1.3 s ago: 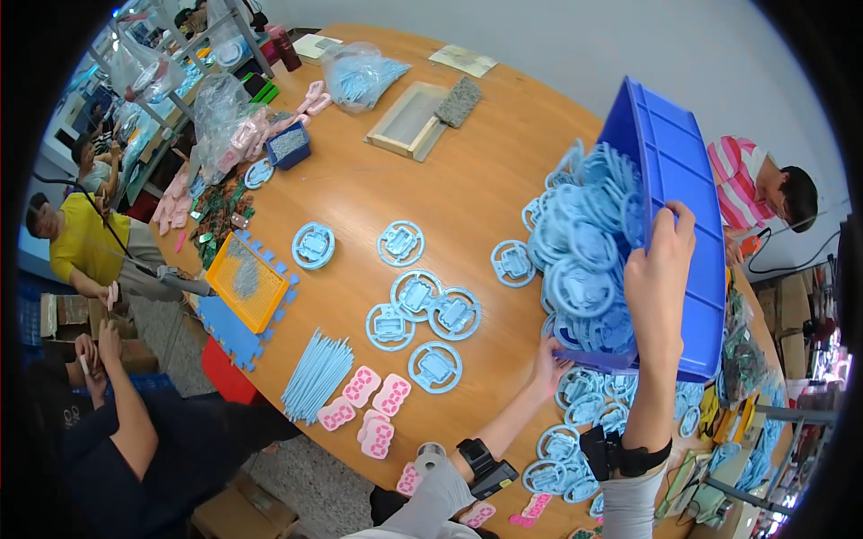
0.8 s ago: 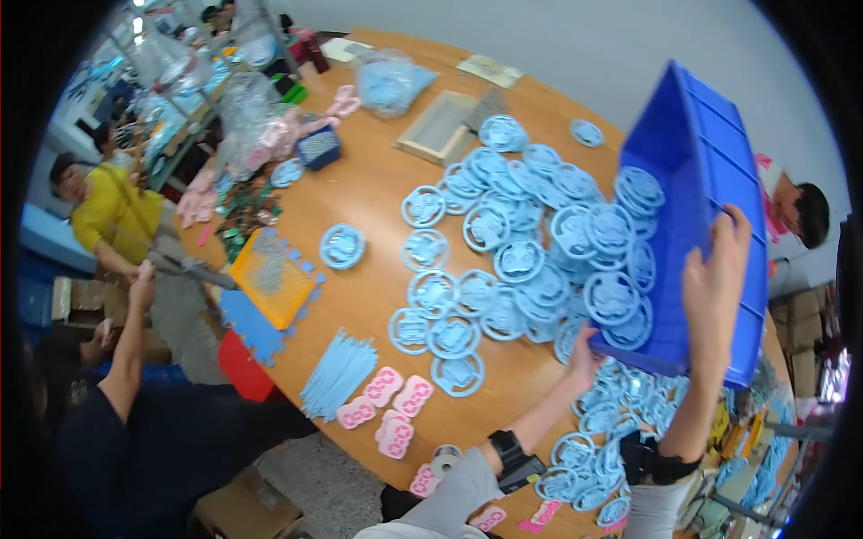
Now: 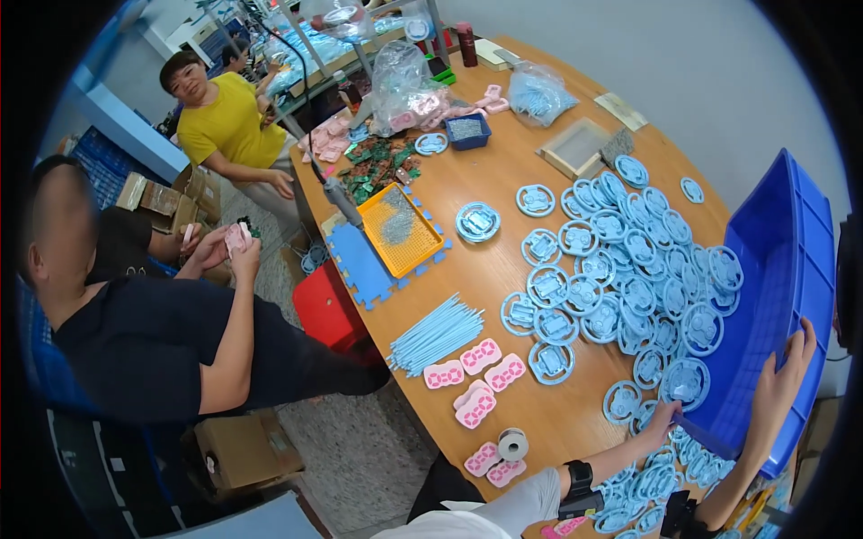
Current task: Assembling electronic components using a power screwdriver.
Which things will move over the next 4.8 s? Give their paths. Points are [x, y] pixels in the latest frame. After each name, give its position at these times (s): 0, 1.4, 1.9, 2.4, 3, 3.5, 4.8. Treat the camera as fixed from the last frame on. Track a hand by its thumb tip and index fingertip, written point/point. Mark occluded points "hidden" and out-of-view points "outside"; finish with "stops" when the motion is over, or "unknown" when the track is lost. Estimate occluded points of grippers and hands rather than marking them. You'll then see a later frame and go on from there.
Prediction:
large blue plastic bin: [765, 310] [749, 473] outside outside outside [207, 522] [177, 466]
left hand: [683, 404]/[680, 408] [625, 464]/[633, 446] outside outside outside outside/[295, 538] [201, 492]/[199, 486]
right hand: [784, 355]/[796, 330] [744, 535]/[752, 534] unknown

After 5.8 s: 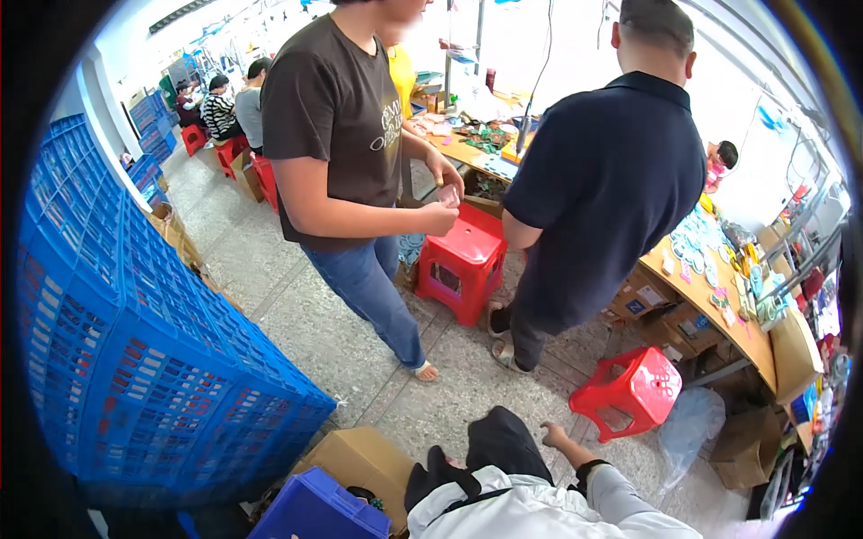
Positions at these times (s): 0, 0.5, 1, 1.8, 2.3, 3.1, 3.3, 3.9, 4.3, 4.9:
left hand: [291, 535]/outside [305, 430]/[290, 421] [311, 325]/[303, 314] [326, 254]/[328, 246] [377, 217]/[379, 213] [468, 182]/[473, 184] [485, 188]/[490, 186] [483, 177]/[482, 180] [483, 162]/[482, 164] [486, 157]/[489, 156]
right hand: [543, 441]/[539, 428] [514, 414]/[513, 403] [484, 429]/[490, 422] [406, 421]/[411, 413] [456, 374]/[467, 369] [429, 395]/[429, 398] [448, 385]/[443, 385] [556, 182]/[557, 186] [528, 147]/[523, 148] [536, 145]/[524, 146]

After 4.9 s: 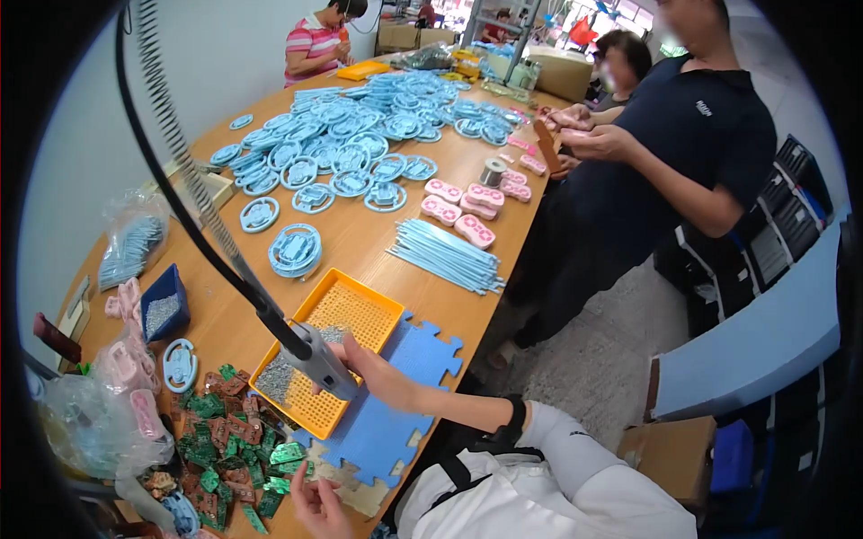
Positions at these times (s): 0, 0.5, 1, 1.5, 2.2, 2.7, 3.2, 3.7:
yellow tray of screws: [328, 350] [318, 358] [320, 347] [325, 351] [281, 490] [390, 450] [376, 450] [382, 458]
gray power screwdriver: [321, 364] [358, 364] [371, 386] [380, 388] [314, 354] [234, 342] stops
left hand: [319, 481]/[300, 466] [306, 442]/[281, 424] [283, 420]/[263, 412] [278, 418]/[265, 405] outside outside [345, 538]/[321, 534] [353, 534]/[323, 527]
right hand: [345, 335]/[307, 370] [372, 319]/[321, 360] [378, 333]/[347, 389] [388, 334]/[354, 380] [368, 307]/[327, 333] [410, 402]/[387, 391] [411, 391]/[396, 384] [417, 374]/[407, 377]

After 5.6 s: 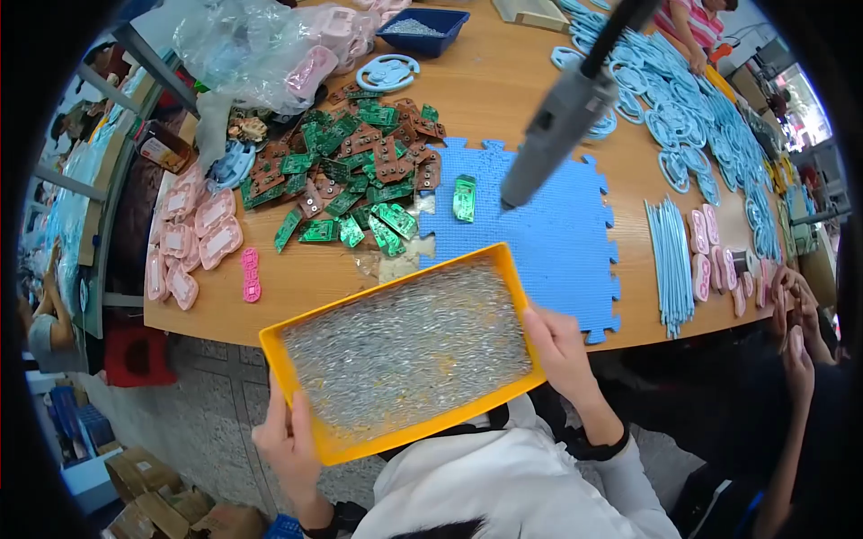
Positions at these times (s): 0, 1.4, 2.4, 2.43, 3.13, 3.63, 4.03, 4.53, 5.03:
yellow tray of screws: [405, 353] [402, 346] [430, 340] [435, 338] [405, 330] [410, 345] [444, 320] [418, 334] [410, 331]
left hand: [289, 401]/[277, 368] [280, 372]/[273, 339] [304, 371]/[295, 339] [303, 371]/[294, 339] [299, 381]/[278, 350] [308, 381]/[296, 357] [310, 355]/[299, 318] [302, 366]/[294, 334] [305, 361]/[294, 329]
right hand: [516, 319]/[504, 298] [522, 304]/[511, 310] [546, 305]/[535, 283] [546, 304]/[535, 281] [530, 302]/[518, 299] [525, 305]/[513, 295] [548, 286]/[536, 285] [538, 300]/[522, 284] [541, 299]/[527, 289]

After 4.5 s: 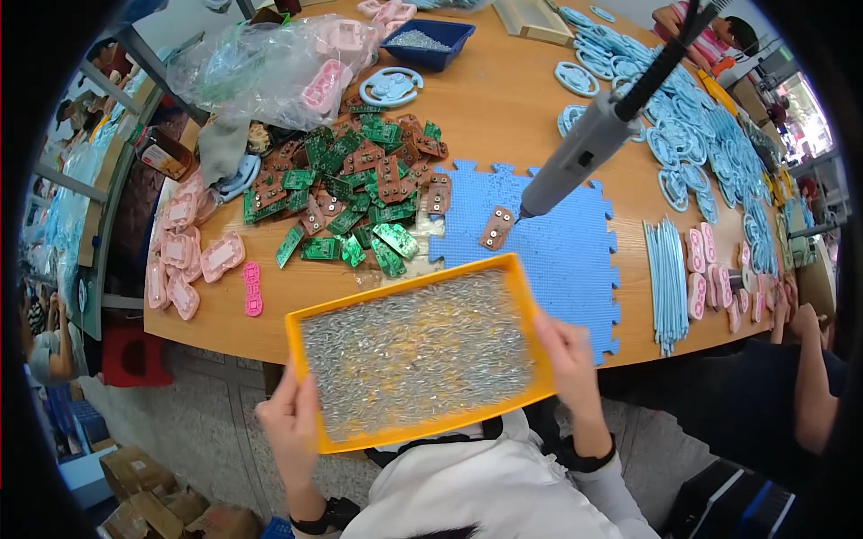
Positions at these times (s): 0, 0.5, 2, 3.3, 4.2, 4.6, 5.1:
yellow tray of screws: [419, 353] [410, 351] [458, 360] [546, 320] [544, 229] [531, 219] [531, 222]
gray power screwdriver: [577, 155] [577, 155] [577, 155] [577, 155] [348, 139] [351, 147] [441, 194]
left hand: [305, 381]/[297, 350] [307, 376]/[297, 345] [337, 374]/[327, 340] [408, 193]/[413, 151] [410, 212]/[406, 186] [406, 228]/[396, 199] [470, 285]/[462, 249]
right hand: [535, 322]/[520, 306] [537, 322]/[524, 311] [567, 336]/[559, 319] [635, 326]/[630, 309] [626, 244]/[620, 238] [612, 227]/[603, 223] [607, 227]/[600, 224]

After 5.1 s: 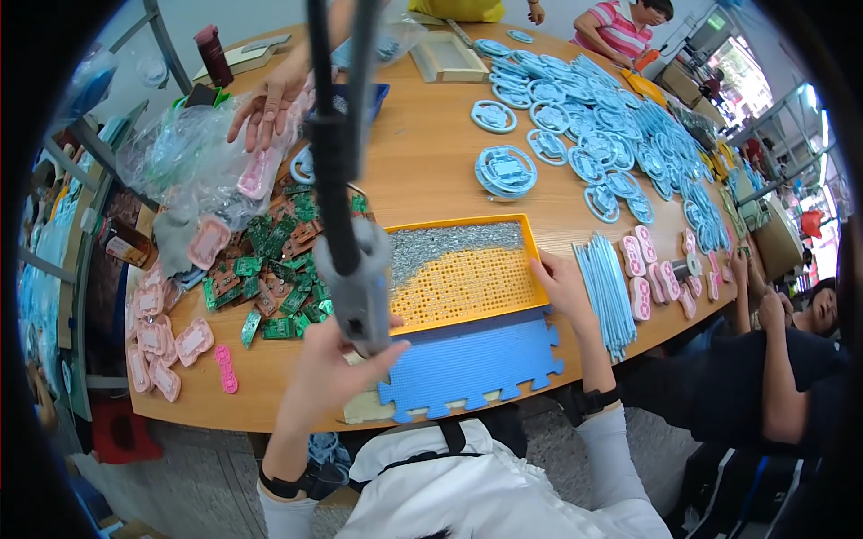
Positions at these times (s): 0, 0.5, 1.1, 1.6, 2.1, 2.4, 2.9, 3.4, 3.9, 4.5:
gray power screwdriver: [357, 290] [502, 324] [495, 282] stops
light blue plastic wheel housing: [506, 170] [506, 170] [507, 171] [570, 340] [468, 375] [465, 375] [448, 372] [447, 373] [440, 373] [435, 373]
small brown circuit board: hidden hidden hidden hidden [325, 283] [437, 390] [446, 376] [444, 376] [438, 375] [433, 375]
left hand: [401, 352]/[391, 322] [497, 362]/[491, 330] [388, 362]/[378, 335] [319, 275]/[311, 270] [314, 294]/[309, 290] [425, 399]/[428, 388] [432, 394]/[444, 377] [436, 386]/[441, 373] [440, 396]/[433, 374] [440, 396]/[430, 375]
right hand: [535, 259]/[530, 255] [552, 214]/[553, 193] [535, 184]/[532, 173] [601, 349]/[594, 333] [508, 373]/[488, 361] [505, 372]/[501, 347] [474, 373]/[475, 349] [471, 372]/[472, 348] [471, 371]/[474, 347] [583, 292]/[590, 292]

